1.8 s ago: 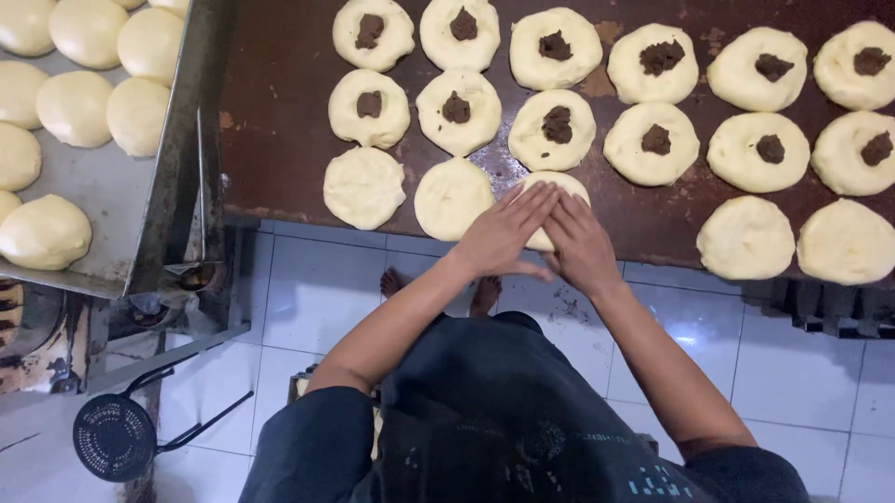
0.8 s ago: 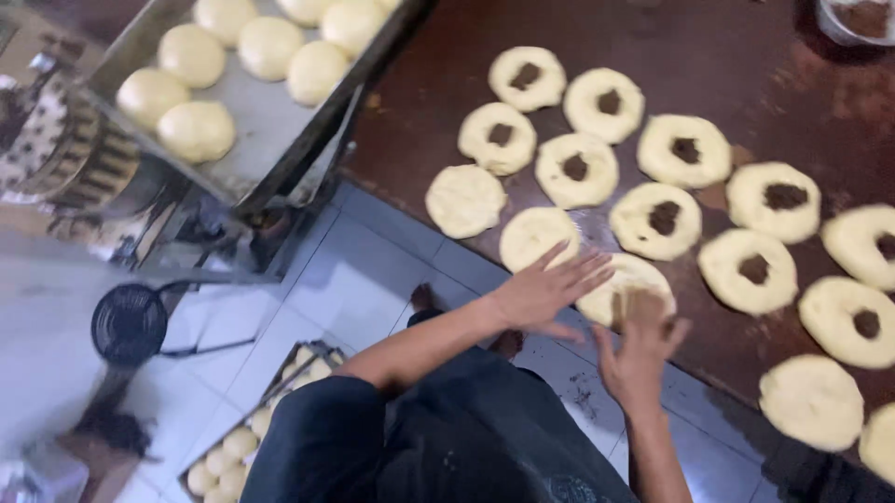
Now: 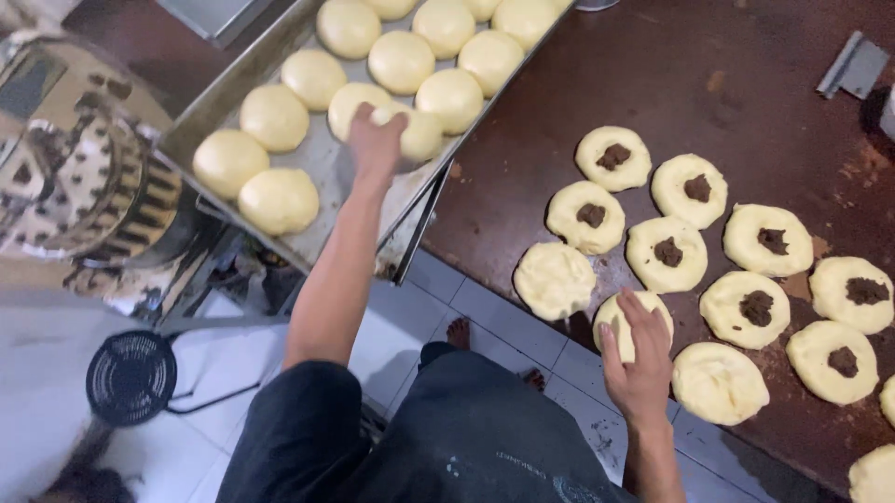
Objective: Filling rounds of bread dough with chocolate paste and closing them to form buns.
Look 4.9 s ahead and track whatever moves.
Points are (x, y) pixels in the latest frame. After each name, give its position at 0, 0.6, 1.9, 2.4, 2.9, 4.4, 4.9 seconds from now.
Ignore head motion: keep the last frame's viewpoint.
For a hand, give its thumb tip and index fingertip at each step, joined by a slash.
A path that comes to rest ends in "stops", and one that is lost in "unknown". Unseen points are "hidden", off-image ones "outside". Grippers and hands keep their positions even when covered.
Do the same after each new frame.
round of bread dough: (410, 134) (675, 318) (794, 402) (776, 407) (814, 431) stops
round of bread dough: (357, 109) (357, 109) (357, 109) (357, 109) (357, 109) (842, 443) outside
left hand: (401, 113)/(373, 107) (681, 386)/(682, 279) (737, 459)/(787, 381) (735, 444)/(769, 363) (416, 144)/(389, 103) (806, 446)/(822, 403) outside
right hand: (606, 327)/(623, 298) (629, 346)/(692, 296) (759, 425)/(808, 389) (767, 429)/(821, 399) (669, 350)/(693, 320) (826, 452)/(820, 417) outside

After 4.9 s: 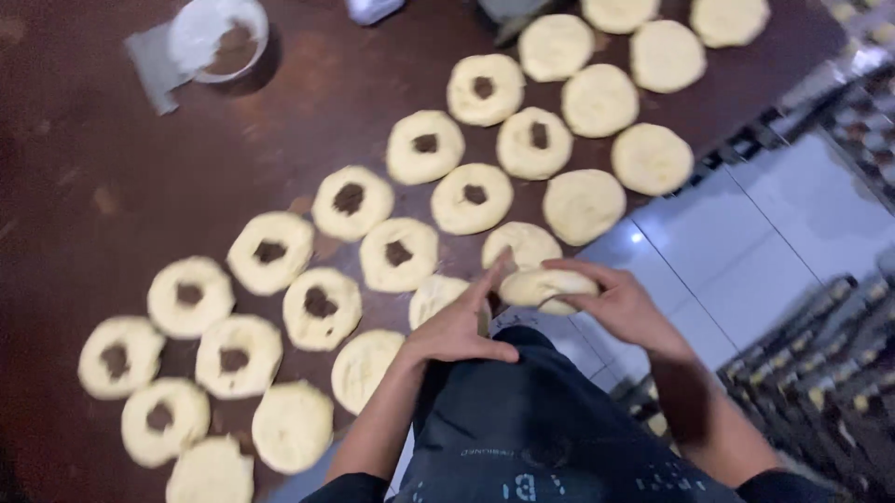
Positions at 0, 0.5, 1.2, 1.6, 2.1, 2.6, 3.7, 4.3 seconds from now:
round of bread dough: (548, 288) (712, 137) (679, 128) (645, 153) stops
round of bread dough: outside outside outside outside outside outside (214, 452) (671, 150)
left hand: (516, 349)/(502, 251) (637, 215)/(625, 108) (665, 210)/(651, 126) (650, 200)/(617, 119) (388, 339)/(361, 326) outside (239, 472)/(167, 416) (618, 202)/(574, 107)
right hand: (564, 297)/(552, 263) (693, 163)/(711, 123) (665, 153)/(666, 107) (734, 100)/(735, 58) (583, 206)/(573, 189) (443, 306)/(430, 296) (372, 411)/(320, 365) (674, 162)/(666, 116)

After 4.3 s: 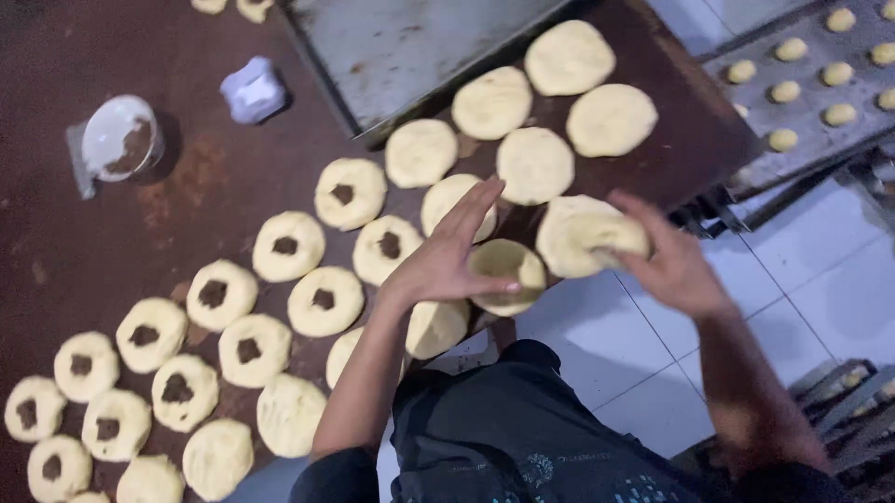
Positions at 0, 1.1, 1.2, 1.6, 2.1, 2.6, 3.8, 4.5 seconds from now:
round of bread dough: (608, 238) (650, 172) (644, 174) (653, 224) (653, 224) hidden hidden hidden
large lump of chocolate paste: (133, 147) (133, 147) (133, 147) (133, 147) (133, 147) hidden (215, 83) (1, 237)
left hand: (518, 288)/(499, 179) (647, 261)/(633, 157) (636, 263)/(620, 156) (432, 315)/(392, 264) outside (342, 501)/outside outside (128, 409)/(97, 405)
right hand: (609, 251)/(614, 199) (664, 179)/(689, 123) (670, 180)/(697, 117) (635, 200)/(661, 136) (347, 312)/(340, 281) (267, 188)/(260, 137) (257, 69)/(250, 51) (94, 197)/(63, 189)

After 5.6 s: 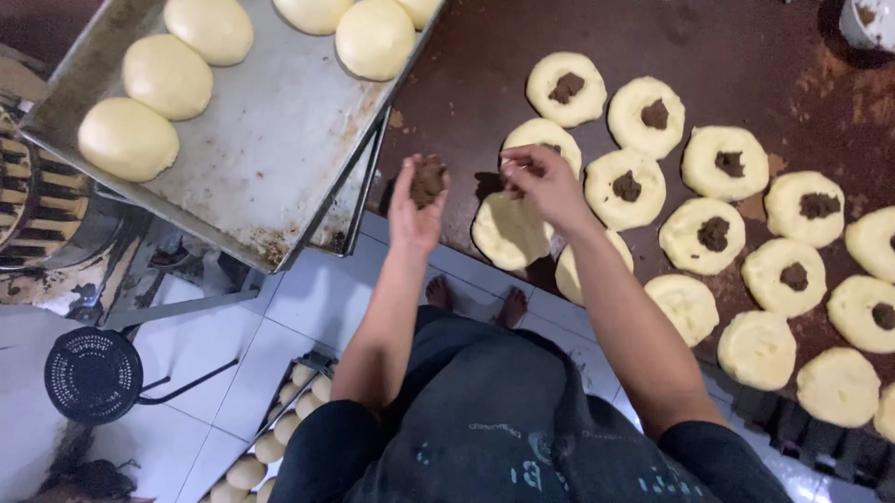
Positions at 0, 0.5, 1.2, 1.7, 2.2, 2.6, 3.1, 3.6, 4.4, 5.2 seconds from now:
large lump of chocolate paste: (427, 180) (434, 225) (490, 245) (464, 246) (438, 247) (456, 251) (554, 251) (584, 261) (647, 313) (701, 334)
left hand: (407, 164)/(420, 157) (418, 215)/(425, 204) (481, 233)/(481, 221) (467, 228)/(464, 218) (439, 237)/(437, 222) (453, 235)/(456, 223) (552, 246)/(548, 230) (561, 243)/(567, 233) (623, 303)/(623, 288) (672, 321)/(662, 294)
right hand: (510, 168)/(505, 157) (528, 209)/(522, 199) (501, 253)/(503, 211) (518, 236)/(511, 219) (517, 209)/(516, 193) (548, 203)/(542, 196) (555, 268)/(560, 232) (629, 279)/(623, 262) (630, 328)/(641, 292) (691, 342)/(696, 324)

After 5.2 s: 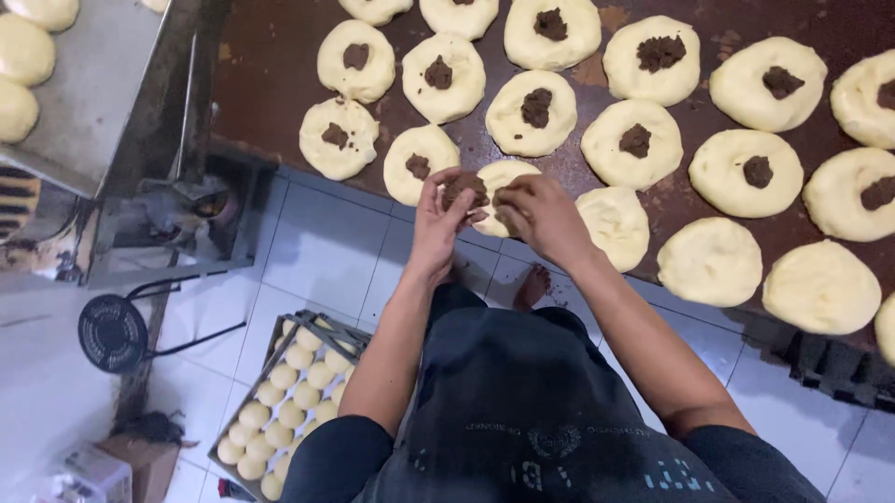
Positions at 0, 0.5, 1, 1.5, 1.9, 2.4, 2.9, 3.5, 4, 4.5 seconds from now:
large lump of chocolate paste: (461, 193) (534, 215) (523, 195) (590, 212) (654, 230) hidden hidden hidden hidden hidden
left hand: (470, 195)/(463, 172) (550, 220)/(551, 201) (526, 197)/(535, 176) (606, 225)/(610, 206) (658, 230)/(663, 222) (660, 242)/(685, 216) (669, 240)/(686, 220) (404, 95)/(387, 64) (322, 146)/(306, 127) (388, 81)/(367, 50)
right hand: (504, 214)/(503, 195) (552, 235)/(551, 209) (589, 212)/(589, 185) (596, 243)/(610, 201) (677, 244)/(684, 217) (776, 247)/(782, 217) (768, 243)/(774, 230) outside outside outside

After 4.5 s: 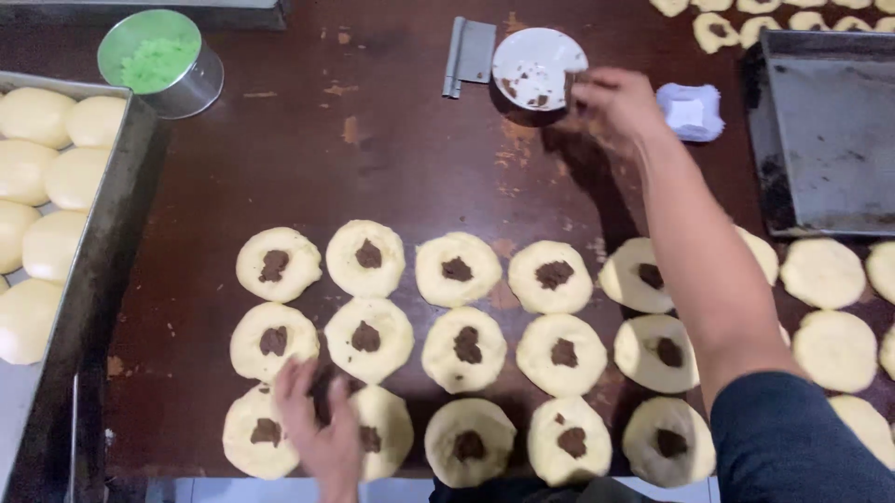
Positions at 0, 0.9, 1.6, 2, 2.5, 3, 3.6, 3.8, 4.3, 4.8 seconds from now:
small lump of chocolate paste: (575, 89) (777, 456) outside outside outside outside outside hidden hidden hidden
left hand: (345, 383)/(316, 361) (727, 429)/(720, 409) (745, 430)/(746, 397) (852, 436)/(856, 408) (838, 431)/(867, 406) (787, 430)/(788, 407) (460, 423)/(451, 412) (427, 415)/(419, 402) (379, 420)/(374, 401) (384, 422)/(381, 404)
right hand: (577, 94)/(574, 85) (776, 459)/(768, 425) (849, 420)/(837, 394) outside outside outside (649, 246)/(643, 222) (540, 155)/(540, 125) (493, 103)/(494, 73) (513, 94)/(513, 80)

